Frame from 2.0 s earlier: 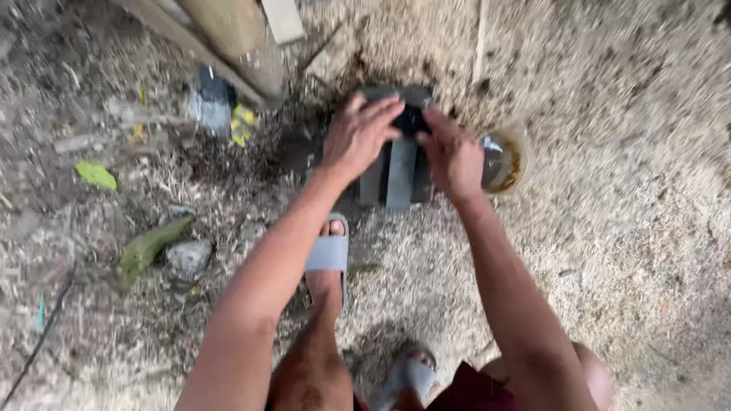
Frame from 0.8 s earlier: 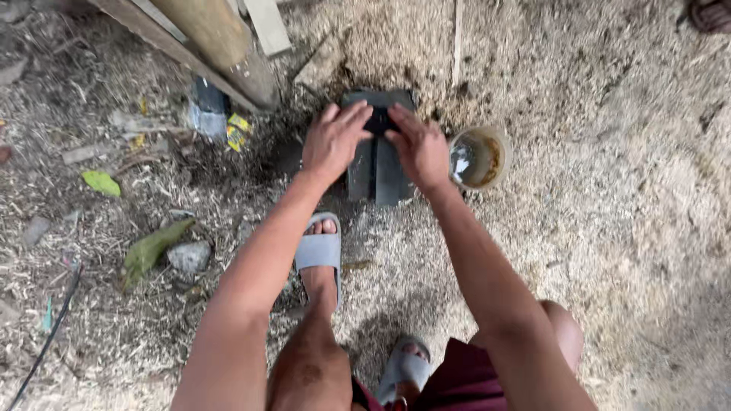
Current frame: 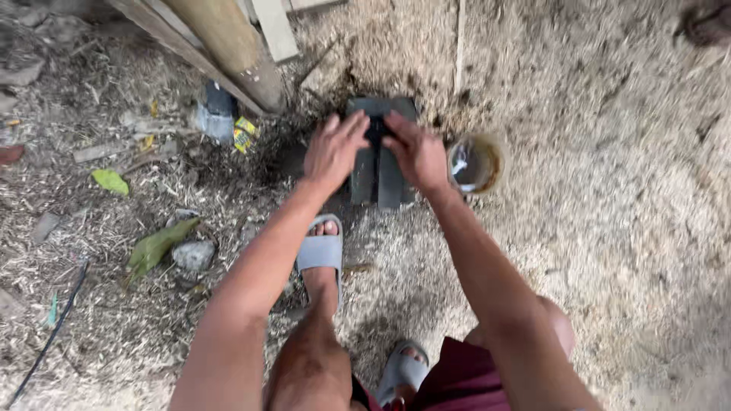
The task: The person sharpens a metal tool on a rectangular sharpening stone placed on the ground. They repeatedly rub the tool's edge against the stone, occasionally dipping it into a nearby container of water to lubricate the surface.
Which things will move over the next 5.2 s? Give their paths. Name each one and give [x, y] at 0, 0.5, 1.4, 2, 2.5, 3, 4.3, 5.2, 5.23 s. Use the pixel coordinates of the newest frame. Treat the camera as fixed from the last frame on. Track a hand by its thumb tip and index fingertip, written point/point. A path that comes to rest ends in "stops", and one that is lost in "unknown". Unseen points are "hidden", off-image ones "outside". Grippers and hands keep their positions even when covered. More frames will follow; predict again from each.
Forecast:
small dark metal blade: [377, 129] [386, 190] [393, 177] [391, 142] [387, 201] [385, 166] [403, 116] [398, 189] [398, 196]
left hand: [360, 165]/[365, 143] [361, 184]/[380, 164] [375, 172]/[387, 153] [378, 142]/[364, 137] [375, 200]/[375, 179] [372, 176]/[377, 159] [383, 150]/[390, 133] [387, 184]/[393, 164] [386, 184]/[394, 165]
right hand: [389, 157]/[391, 138] [395, 186]/[396, 165] [400, 180]/[405, 160] [401, 159]/[405, 141] [392, 185]/[395, 166] [394, 172]/[397, 160] [409, 154]/[413, 137] [404, 184]/[410, 170] [402, 185]/[410, 170]

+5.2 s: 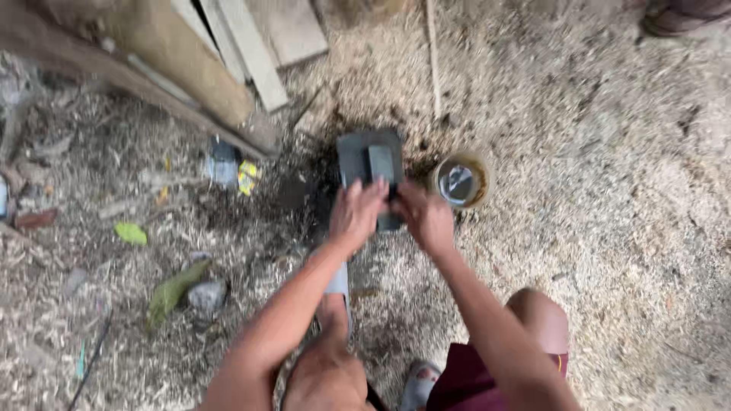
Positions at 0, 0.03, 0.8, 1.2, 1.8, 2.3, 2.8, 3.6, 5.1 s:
small dark metal blade: [392, 198] [393, 204] [393, 189] [395, 188] [398, 145] [393, 144] [392, 204] [391, 198] [378, 167]
left hand: [381, 194]/[386, 175] [381, 194]/[386, 176] [382, 189]/[387, 167] [383, 189]/[387, 168] [380, 170]/[383, 151] [383, 170]/[385, 151] [374, 191]/[380, 171] [378, 185]/[383, 169] [388, 174]/[372, 150]
right hand: [396, 192]/[402, 179] [395, 193]/[402, 179] [393, 187]/[402, 170] [395, 185]/[404, 168] [400, 169]/[407, 155] [396, 169]/[402, 154] [390, 190]/[396, 178] [392, 183]/[398, 166] [392, 178]/[389, 159]

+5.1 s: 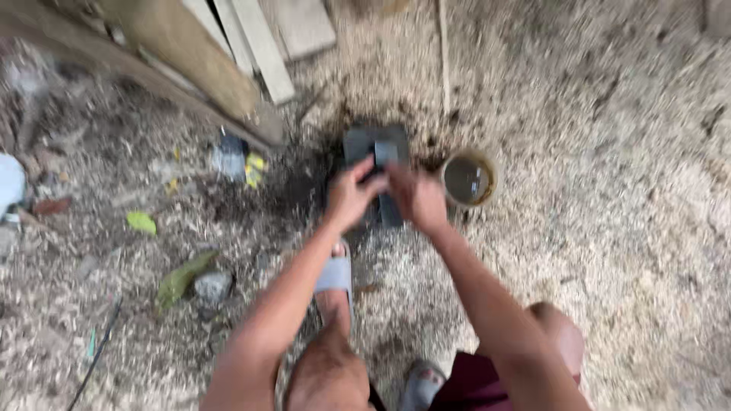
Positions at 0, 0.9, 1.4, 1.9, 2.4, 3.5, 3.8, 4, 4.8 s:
small dark metal blade: [378, 172] [369, 212] [382, 155] [381, 153] [384, 216] [384, 162] [388, 135] [391, 207] [383, 203]
left hand: [388, 180]/[372, 156] [383, 188]/[365, 170] [396, 171]/[374, 149] [393, 173]/[374, 154] [399, 193]/[378, 170] [398, 175]/[378, 152] [398, 168]/[382, 147] [400, 200]/[386, 183] [392, 194]/[376, 175]
right hand: [392, 183]/[389, 165] [380, 206]/[378, 193] [398, 181]/[393, 164] [398, 174]/[393, 156] [394, 207]/[393, 193] [401, 178]/[397, 160] [406, 171]/[403, 154] [405, 192]/[402, 179] [391, 199]/[389, 180]

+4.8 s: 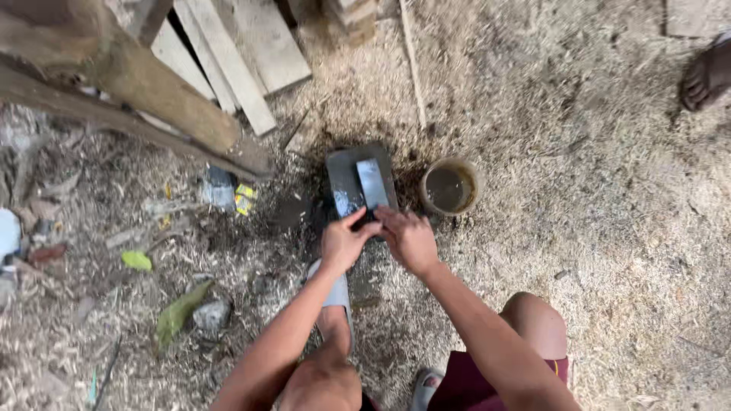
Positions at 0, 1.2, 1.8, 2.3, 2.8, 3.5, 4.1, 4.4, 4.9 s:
small dark metal blade: [368, 219] [493, 188] [486, 183] [449, 191] [375, 191] [391, 203] [365, 224] [358, 218] [353, 184]
left hand: [377, 210]/[360, 191] [384, 162]/[336, 116] [376, 226]/[343, 182] [354, 200]/[348, 197] [363, 202]/[368, 207] [355, 155]/[341, 164] [345, 173]/[337, 175] [350, 240]/[347, 207] [356, 212]/[346, 190]
right hand: [375, 215]/[372, 196] [498, 208]/[492, 199] [486, 200]/[489, 192] [448, 192]/[455, 185] [384, 205]/[392, 198] [393, 217]/[401, 208] [368, 238]/[375, 215] [368, 235]/[367, 212] [361, 201]/[360, 186]

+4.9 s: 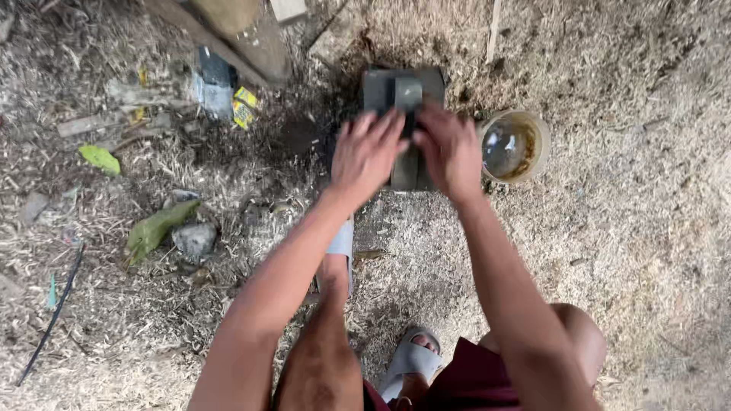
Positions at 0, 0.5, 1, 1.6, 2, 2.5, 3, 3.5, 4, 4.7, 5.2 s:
small dark metal blade: [410, 123] [413, 110] [422, 98] [409, 212] [411, 202] [404, 201] [407, 155] [412, 95] [403, 106] [388, 88] hidden
left hand: [404, 158]/[397, 128] [403, 152]/[396, 125] [411, 145]/[406, 118] [402, 200]/[400, 176] [404, 202]/[402, 177] [402, 198]/[394, 177] [400, 171]/[396, 149] [404, 133]/[398, 111] [402, 125]/[392, 97] [394, 132]/[381, 125] [398, 137]/[388, 132]
right hand: [418, 148]/[421, 128] [416, 150]/[424, 130] [417, 138]/[426, 118] [410, 201]/[416, 178] [412, 202]/[419, 180] [403, 202]/[409, 181] [410, 167]/[415, 149] [413, 127]/[420, 109] [404, 111]/[411, 91] [389, 79]/[402, 106] [398, 70]/[408, 96]

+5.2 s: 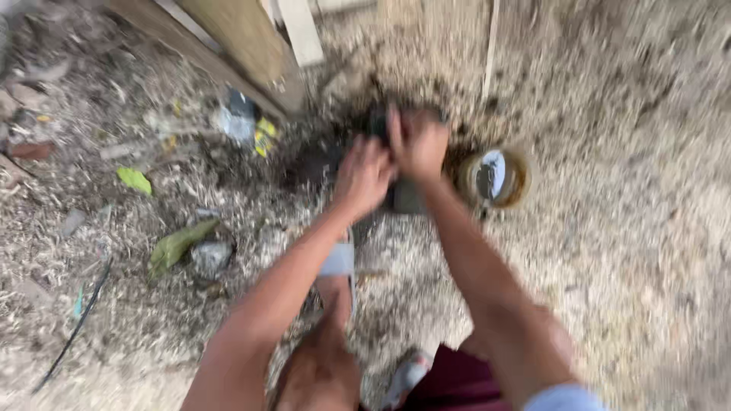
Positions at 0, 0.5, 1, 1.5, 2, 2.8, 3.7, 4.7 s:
small dark metal blade: hidden hidden hidden hidden [397, 108] [397, 123] [394, 149] [397, 148]
left hand: [392, 175]/[383, 171] [393, 225]/[390, 215] [382, 233]/[378, 227] [395, 192]/[390, 181] [403, 151]/[395, 150] [398, 159]/[392, 163] [443, 341]/[436, 347] [459, 374]/[418, 379]
right hand: [389, 120]/[399, 141] [390, 177]/[400, 190] [380, 186]/[384, 205] [397, 143]/[404, 160] [399, 112]/[407, 136] [403, 111]/[407, 137] [398, 107]/[412, 135] [406, 112]/[417, 146]

